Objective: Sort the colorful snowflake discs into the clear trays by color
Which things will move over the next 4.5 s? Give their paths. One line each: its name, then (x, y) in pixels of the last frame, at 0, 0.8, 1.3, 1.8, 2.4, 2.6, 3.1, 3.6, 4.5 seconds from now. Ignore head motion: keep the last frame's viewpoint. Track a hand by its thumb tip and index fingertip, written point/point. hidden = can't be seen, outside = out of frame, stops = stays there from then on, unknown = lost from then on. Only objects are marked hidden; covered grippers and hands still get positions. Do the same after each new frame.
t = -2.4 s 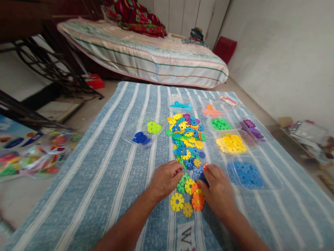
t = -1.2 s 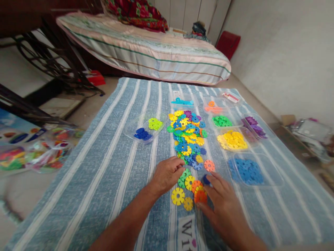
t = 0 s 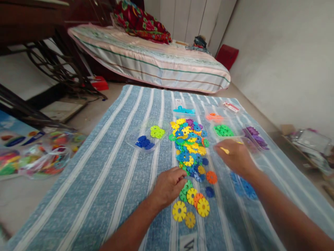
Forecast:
small mustard snowflake disc: hidden hidden (206, 204) (207, 205) (221, 197) (228, 192) (245, 180) stops
small mustard snowflake disc: (201, 169) (201, 169) (201, 169) (201, 169) (201, 169) (201, 169) (221, 171) (240, 173) (250, 183)
right hand: (217, 148)/(216, 150) (211, 203)/(210, 208) (220, 180)/(217, 176) (203, 205)/(199, 196) (222, 196)/(227, 201) (242, 181)/(247, 180) (205, 172)/(204, 172) (242, 177)/(243, 177) (212, 176)/(210, 179)

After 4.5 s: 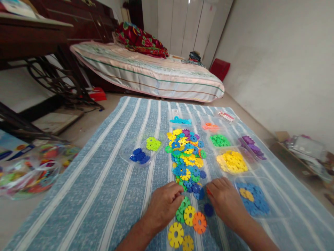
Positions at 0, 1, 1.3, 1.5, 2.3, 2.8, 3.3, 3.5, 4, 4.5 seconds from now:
large orange snowflake disc: (200, 222) (200, 222) (201, 224) (202, 229) hidden hidden hidden hidden hidden hidden
large yellow snowflake disc: (190, 215) (190, 215) (190, 215) (190, 215) (190, 215) (193, 218) (243, 169) hidden hidden hidden
right hand: (211, 190)/(209, 194) (206, 179)/(203, 176) (202, 226)/(201, 214) (205, 222)/(204, 225) (206, 166)/(205, 167) (195, 219)/(193, 210) (242, 171)/(242, 169) (229, 186)/(227, 183) (247, 193)/(251, 194) (250, 193)/(251, 200)

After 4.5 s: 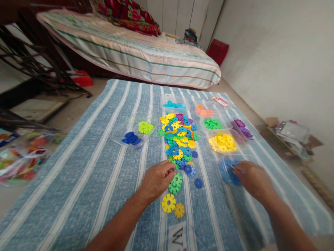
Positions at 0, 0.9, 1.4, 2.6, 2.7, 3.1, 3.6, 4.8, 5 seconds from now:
large green snowflake disc: (177, 181) (177, 181) (177, 181) (183, 174) (195, 156) hidden hidden hidden hidden
right hand: (235, 169)/(235, 175) (195, 198)/(190, 195) (185, 211)/(183, 215) (184, 178)/(184, 169) (195, 159)/(197, 150) (198, 153)/(198, 148) (169, 206)/(169, 191) (184, 179)/(184, 175) (174, 190)/(172, 179)

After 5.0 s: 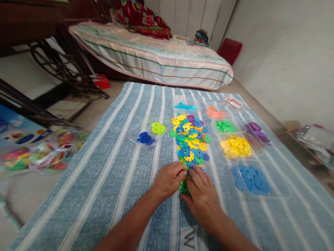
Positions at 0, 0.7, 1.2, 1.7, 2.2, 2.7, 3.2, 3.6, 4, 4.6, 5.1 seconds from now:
large green snowflake disc: (184, 188) (191, 176) (208, 163) hidden hidden hidden hidden hidden hidden hidden hidden
small mustard snowflake disc: (188, 180) (188, 180) (188, 180) (188, 180) (186, 181) (209, 150) (227, 127) stops
small dark blue snowflake disc: hidden hidden (199, 171) (199, 171) (199, 171) (199, 171) (199, 170) (208, 172) (200, 185) (150, 139) hidden
left hand: (185, 172)/(187, 176) (185, 171)/(187, 176) (185, 172)/(186, 177) (185, 172)/(186, 177) (185, 171)/(187, 175) (185, 172)/(187, 177) (185, 171)/(187, 176) (185, 172)/(187, 176) (196, 187)/(198, 190) (147, 136)/(147, 140) (181, 164)/(180, 168)
right hand: (185, 190)/(184, 179) (198, 179)/(193, 180) (214, 160)/(209, 164) (229, 128)/(228, 130) (187, 181)/(186, 175) (225, 137)/(224, 140) (198, 174)/(197, 167) (209, 175)/(209, 178) (202, 185)/(200, 189) (216, 189)/(214, 184) (211, 189)/(209, 184)

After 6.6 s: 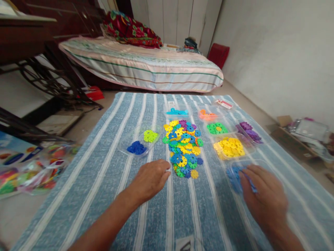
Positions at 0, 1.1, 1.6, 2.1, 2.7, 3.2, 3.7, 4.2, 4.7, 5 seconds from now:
small dark blue snowflake disc: hidden (171, 167) (161, 156) hidden hidden hidden hidden hidden hidden hidden
large blue snowflake disc: hidden (176, 159) (176, 159) (176, 159) (178, 158) (178, 163) (175, 159) (189, 157) (206, 155) hidden
left hand: (168, 173)/(167, 178) (176, 167)/(178, 165) (160, 156)/(162, 160) (150, 148)/(151, 153) (175, 163)/(175, 160) (178, 166)/(178, 168) (175, 161)/(176, 160) (173, 160)/(174, 160) stops
right hand: (242, 177)/(241, 173) (199, 168)/(195, 168) (193, 171)/(189, 171) (200, 170)/(196, 168) (196, 174)/(194, 170) (186, 163)/(184, 160) (205, 156)/(203, 154) (195, 158)/(193, 160) (211, 153)/(207, 155) (242, 163)/(248, 168)

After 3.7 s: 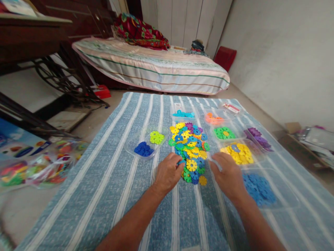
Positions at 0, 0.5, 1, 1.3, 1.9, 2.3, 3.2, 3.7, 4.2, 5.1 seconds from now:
large blue snowflake disc: (182, 162) (197, 161) (215, 160) hidden hidden hidden hidden hidden hidden hidden
small gray-blue snowflake disc: (235, 148) (235, 148) (235, 148) (235, 148) (235, 148) hidden hidden (245, 148) hidden hidden
right hand: (213, 161)/(211, 158) (203, 162)/(200, 165) (221, 159)/(215, 160) (253, 171)/(259, 177) (232, 149)/(235, 148) (236, 147)/(237, 150) (236, 147)/(238, 149) (252, 148)/(247, 151) (242, 139)/(243, 144) (247, 140)/(250, 145)

